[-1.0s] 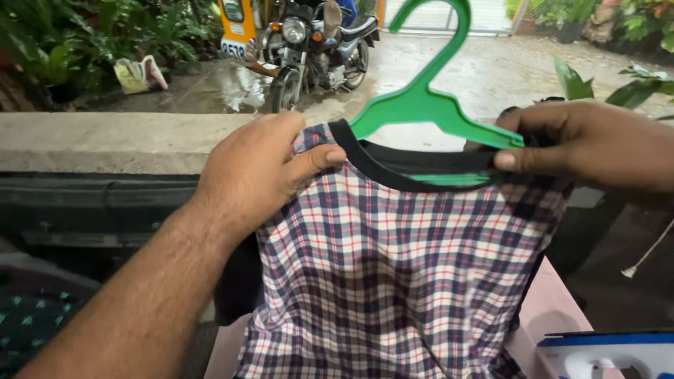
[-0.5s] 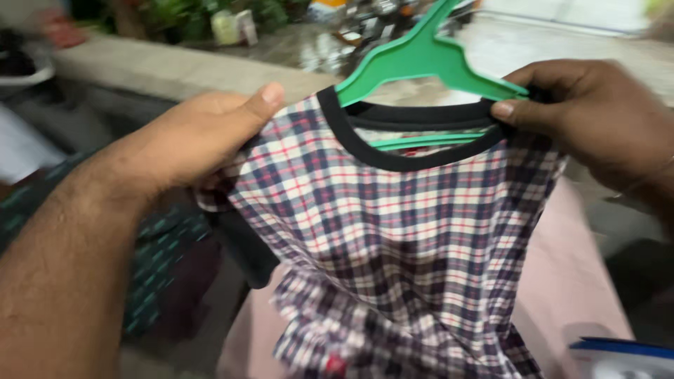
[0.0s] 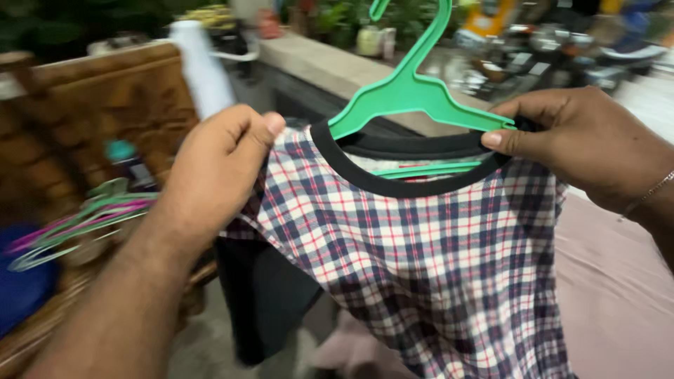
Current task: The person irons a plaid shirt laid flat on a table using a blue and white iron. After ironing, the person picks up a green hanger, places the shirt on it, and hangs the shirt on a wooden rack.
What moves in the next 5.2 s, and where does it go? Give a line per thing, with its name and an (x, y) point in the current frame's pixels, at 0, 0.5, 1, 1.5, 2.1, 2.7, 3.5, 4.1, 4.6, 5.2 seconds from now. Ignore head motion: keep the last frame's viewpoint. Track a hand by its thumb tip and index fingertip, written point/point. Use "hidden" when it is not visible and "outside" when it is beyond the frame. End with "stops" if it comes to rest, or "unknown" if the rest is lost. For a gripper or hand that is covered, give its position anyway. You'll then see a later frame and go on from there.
plaid shirt: (421, 247) (255, 246) (132, 249) (181, 254) (105, 342) outside outside outside outside outside
green plastic hanger: (405, 93) (201, 147) (95, 155) (79, 163) outside outside outside outside outside outside
left hand: (279, 119)/(262, 147) (146, 224)/(83, 210) (76, 211)/(6, 217) (66, 223)/(2, 243) outside outside outside outside outside outside
right hand: (481, 138)/(486, 129) (280, 162)/(278, 161) (201, 153)/(195, 149) (181, 146)/(167, 135) (88, 224)/(86, 213) outside outside outside outside outside

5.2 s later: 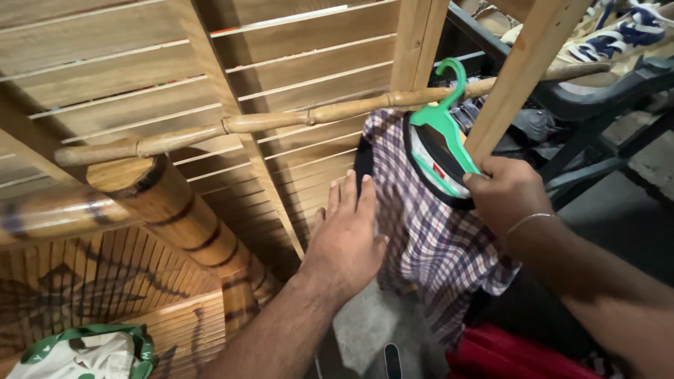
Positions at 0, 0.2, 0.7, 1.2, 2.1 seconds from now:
plaid shirt: (437, 232) (443, 234) (432, 228) (421, 226) (423, 241)
green plastic hanger: (437, 118) (431, 129) (437, 134) (435, 129) (431, 134)
left hand: (381, 241)/(361, 177) (383, 233)/(364, 170) (382, 244)/(367, 180) (382, 248)/(367, 185) (311, 227)/(262, 165)
right hand: (465, 177)/(466, 174) (458, 180)/(461, 178) (462, 186)/(460, 185) (456, 217)/(451, 192) (342, 203)/(369, 142)

